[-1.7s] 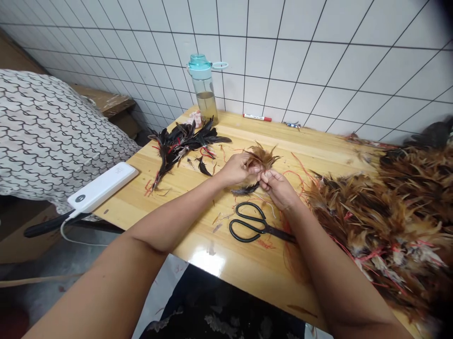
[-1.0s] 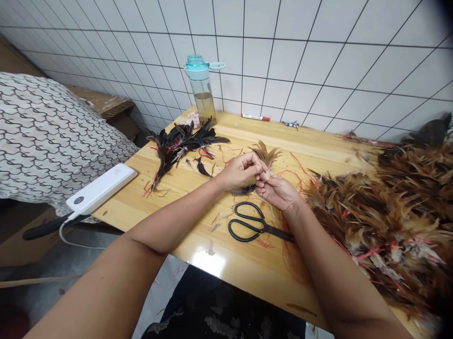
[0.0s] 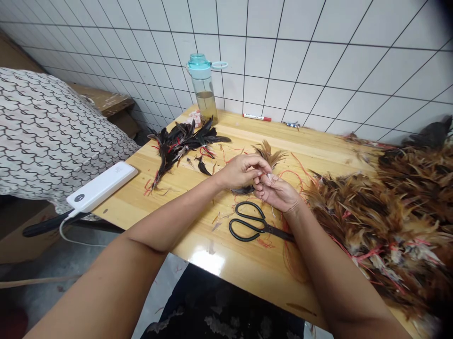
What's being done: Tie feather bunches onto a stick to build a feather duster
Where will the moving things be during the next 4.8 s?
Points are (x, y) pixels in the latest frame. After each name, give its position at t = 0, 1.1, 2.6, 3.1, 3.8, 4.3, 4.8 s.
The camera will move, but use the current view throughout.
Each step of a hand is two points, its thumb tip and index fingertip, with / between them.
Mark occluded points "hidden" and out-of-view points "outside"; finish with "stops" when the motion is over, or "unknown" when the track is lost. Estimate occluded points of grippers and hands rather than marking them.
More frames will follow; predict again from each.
small brown feather bunch: (268, 158) (267, 169) (267, 161) (264, 159) (264, 158) (264, 158) (257, 165)
left hand: (267, 173)/(269, 173) (261, 184)/(265, 182) (262, 170)/(263, 168) (265, 168)/(262, 167) (264, 171)/(263, 169) (263, 172)/(260, 168) (256, 174)/(256, 170)
right hand: (263, 178)/(269, 185) (256, 186)/(252, 186) (259, 178)/(258, 179) (259, 176)/(259, 178) (258, 174)/(260, 177) (258, 173)/(260, 176) (263, 171)/(265, 172)

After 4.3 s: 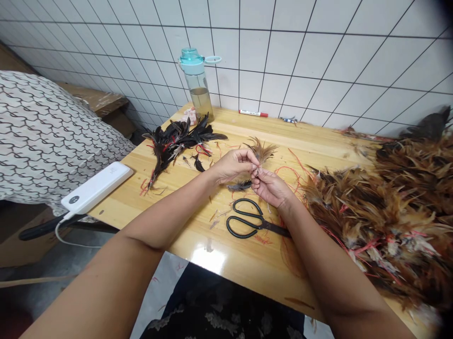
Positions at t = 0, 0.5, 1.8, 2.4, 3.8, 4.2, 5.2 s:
small brown feather bunch: (260, 154) (253, 161) (258, 172) stops
left hand: (259, 168)/(256, 165) (253, 170)/(252, 167) (254, 172)/(256, 172) (254, 173)/(256, 173) (252, 174)/(256, 175) (251, 174)/(256, 175) (247, 175)/(248, 177)
right hand: (254, 169)/(256, 173) (259, 167)/(262, 168) (259, 173)/(256, 171) (259, 173)/(257, 174) (264, 175)/(259, 175) (266, 175)/(261, 176) (269, 176)/(262, 177)

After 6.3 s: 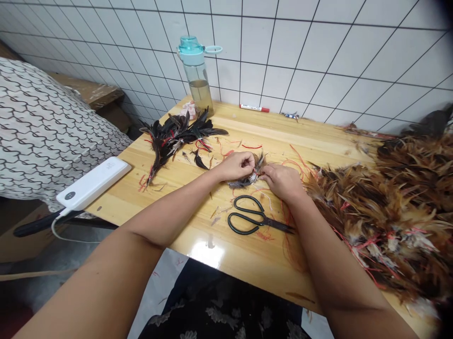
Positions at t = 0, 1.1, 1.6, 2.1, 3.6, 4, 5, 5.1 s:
small brown feather bunch: (258, 169) (260, 165) (261, 166) (258, 162) (262, 168) (264, 162) (275, 154) (275, 154)
long red string: (297, 172) (297, 172) (297, 172) (297, 172) (297, 172) (297, 172) (319, 283) (324, 292)
left hand: (251, 169)/(252, 168) (259, 166)/(253, 165) (258, 167)/(255, 164) (253, 160)/(248, 158) (258, 171)/(255, 167) (259, 174)/(259, 169) (308, 261)/(312, 252) (311, 290)/(310, 273)
right hand: (262, 175)/(262, 174) (265, 171)/(263, 174) (272, 172)/(267, 173) (269, 167)/(265, 169) (270, 172)/(266, 173) (271, 167)/(268, 169) (371, 282)/(358, 281) (377, 296)/(364, 294)

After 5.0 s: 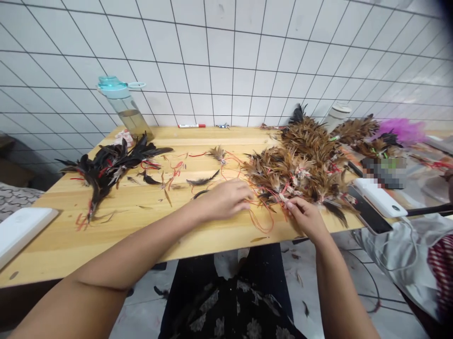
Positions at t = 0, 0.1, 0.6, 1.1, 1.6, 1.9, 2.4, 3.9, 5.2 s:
single black feather: (203, 180) (203, 180) (203, 180) (203, 180) (203, 180) (203, 180) (203, 180) (203, 180) (189, 168)
long red string: (259, 215) (266, 221) (276, 233) (216, 114) (148, 146) (174, 162) (197, 173) (160, 176) (175, 177)
left hand: (250, 205)/(252, 200) (260, 225)/(258, 216) (262, 213)/(261, 217) (147, 80)/(152, 82) (98, 108)/(98, 110) (124, 122)/(125, 119) (152, 163)/(156, 163) (177, 172)/(177, 175) (190, 182)/(187, 183)
right hand: (288, 202)/(285, 208) (293, 208)/(290, 214) (264, 222)/(264, 207) (280, 172)/(281, 175) (312, 147)/(310, 152) (289, 184)/(291, 191) (298, 206)/(294, 195) (191, 188)/(190, 196) (198, 184)/(199, 190)

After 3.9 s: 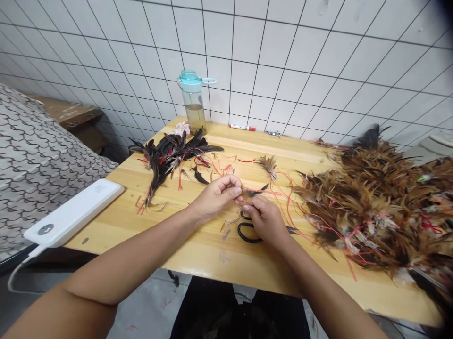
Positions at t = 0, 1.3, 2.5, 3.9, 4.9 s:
single black feather: (256, 191) (244, 179) (215, 163) (227, 169) (227, 169)
long red string: (240, 199) (250, 199) (253, 189) (260, 193) (264, 195)
left hand: (243, 188)/(238, 188) (246, 198)/(241, 197) (216, 171)/(215, 166) (232, 190)/(231, 192) (236, 194)/(233, 194)
right hand: (246, 205)/(243, 213) (251, 200)/(250, 207) (297, 186)/(295, 183) (346, 255)/(351, 244) (350, 254)/(348, 250)

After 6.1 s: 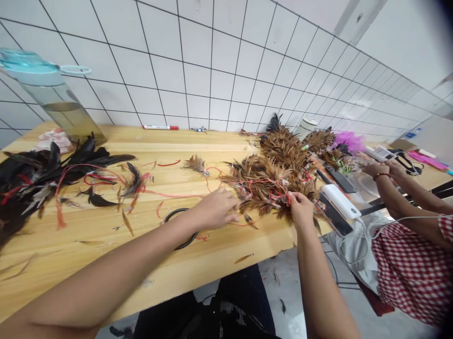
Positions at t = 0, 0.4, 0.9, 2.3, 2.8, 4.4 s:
long red string: (244, 195) (247, 194) (210, 165) (163, 112) (195, 131) hidden
left hand: (238, 216)/(234, 212) (230, 197)/(229, 202) (209, 150)/(202, 155) (165, 127)/(147, 131) (181, 163)/(176, 157) outside
right hand: (288, 191)/(286, 197) (289, 188)/(289, 190) (230, 195)/(228, 186) (175, 128)/(182, 107) (228, 81)/(226, 85) unknown

